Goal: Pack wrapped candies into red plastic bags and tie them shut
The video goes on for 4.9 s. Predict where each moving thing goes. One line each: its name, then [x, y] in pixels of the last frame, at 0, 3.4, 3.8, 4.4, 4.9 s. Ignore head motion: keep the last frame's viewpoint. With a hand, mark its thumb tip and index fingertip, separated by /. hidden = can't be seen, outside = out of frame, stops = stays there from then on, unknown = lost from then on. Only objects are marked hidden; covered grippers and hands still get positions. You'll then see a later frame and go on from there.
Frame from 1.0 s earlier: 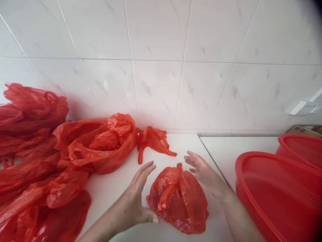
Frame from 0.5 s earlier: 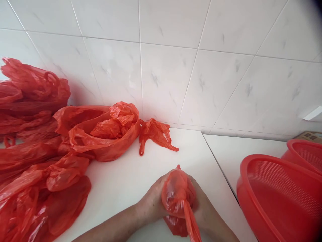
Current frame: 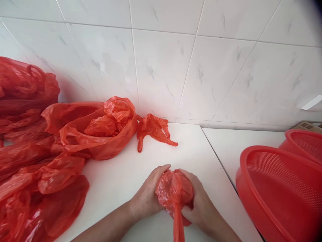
knotted red plastic bag with a long tail: [175, 192] [87, 183] [89, 188] stops
red plastic bag: [153, 129] [153, 129] [153, 129] [168, 138] [186, 173]
left hand: [174, 190]/[172, 173] [105, 190]/[113, 176] [164, 150]/[168, 142] [166, 131]/[168, 130] [184, 169]/[186, 173]

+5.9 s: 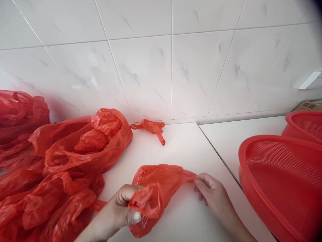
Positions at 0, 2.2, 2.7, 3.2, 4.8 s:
red plastic bag: [157, 191] [174, 204] [181, 209] [179, 205] [171, 191]
left hand: [141, 214]/[144, 220] [155, 180]/[160, 178] [155, 198]/[179, 191] [152, 219]/[159, 178] [165, 222]/[157, 193]

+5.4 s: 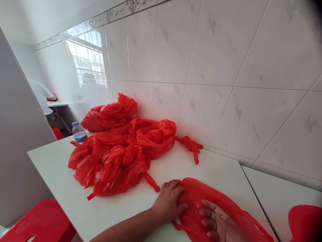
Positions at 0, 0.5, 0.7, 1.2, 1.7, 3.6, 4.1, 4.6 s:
red plastic bag: [211, 210] [211, 216] [213, 217] [207, 210] [203, 214] hidden hidden [206, 204]
left hand: [185, 208]/[186, 191] [182, 201]/[186, 188] [182, 200]/[186, 188] [177, 195]/[180, 177] [176, 202]/[183, 180] unknown
right hand: [215, 207]/[205, 202] [216, 206]/[205, 200] [214, 207]/[205, 200] [224, 200]/[213, 196] [242, 209]/[220, 190] outside outside outside

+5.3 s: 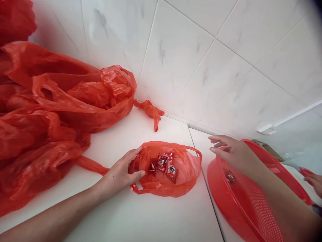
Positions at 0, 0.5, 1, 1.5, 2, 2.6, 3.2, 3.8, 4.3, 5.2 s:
red plastic bag: [167, 169] [166, 169] [167, 169] [163, 172] [168, 171] [172, 167] [190, 148] [181, 156] [184, 158] [180, 158]
handful of red and white wrapped candies: [230, 177] [211, 173] [191, 168] [169, 163] [169, 163] [169, 163] hidden hidden hidden hidden
left hand: [143, 170]/[144, 147] [144, 169]/[143, 146] [143, 170]/[143, 146] [142, 171]/[142, 145] [142, 181]/[144, 147] [145, 137]/[140, 115] [167, 95]/[167, 74] [184, 128]/[188, 127] [180, 135]/[179, 140] [181, 135]/[177, 140]

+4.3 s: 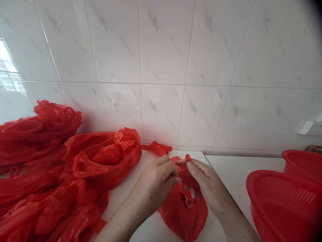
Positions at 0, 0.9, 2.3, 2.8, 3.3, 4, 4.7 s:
red plastic bag: [183, 205] [184, 205] hidden [172, 199] [177, 196] [174, 197] [174, 200]
right hand: [186, 162]/[177, 171] [190, 175]/[184, 166] unknown

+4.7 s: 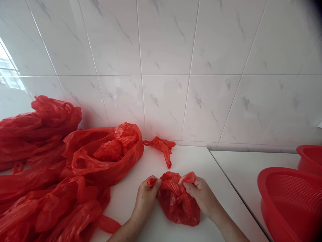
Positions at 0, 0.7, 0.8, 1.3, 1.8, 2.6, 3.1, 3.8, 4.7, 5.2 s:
red plastic bag: [178, 198] [175, 198] [175, 199] [178, 203] [178, 203] [177, 203] [176, 206] [177, 204] [182, 206] [184, 207]
left hand: [162, 178]/[158, 192] [176, 197]/[176, 204] [178, 203]/[182, 203] [175, 197]/[175, 199] [170, 195]/[176, 190] [170, 202]/[177, 199] [168, 202]/[165, 209] [165, 200]/[170, 210] outside/[188, 213] [182, 223]/[185, 209]
right hand: [184, 180]/[184, 189] [176, 197]/[173, 195] [177, 197]/[172, 196] [179, 187]/[180, 192] [181, 193]/[180, 196] [180, 207]/[180, 200] [178, 203]/[177, 196] [181, 194]/[179, 202] [191, 179]/[189, 184] [190, 184]/[189, 187]

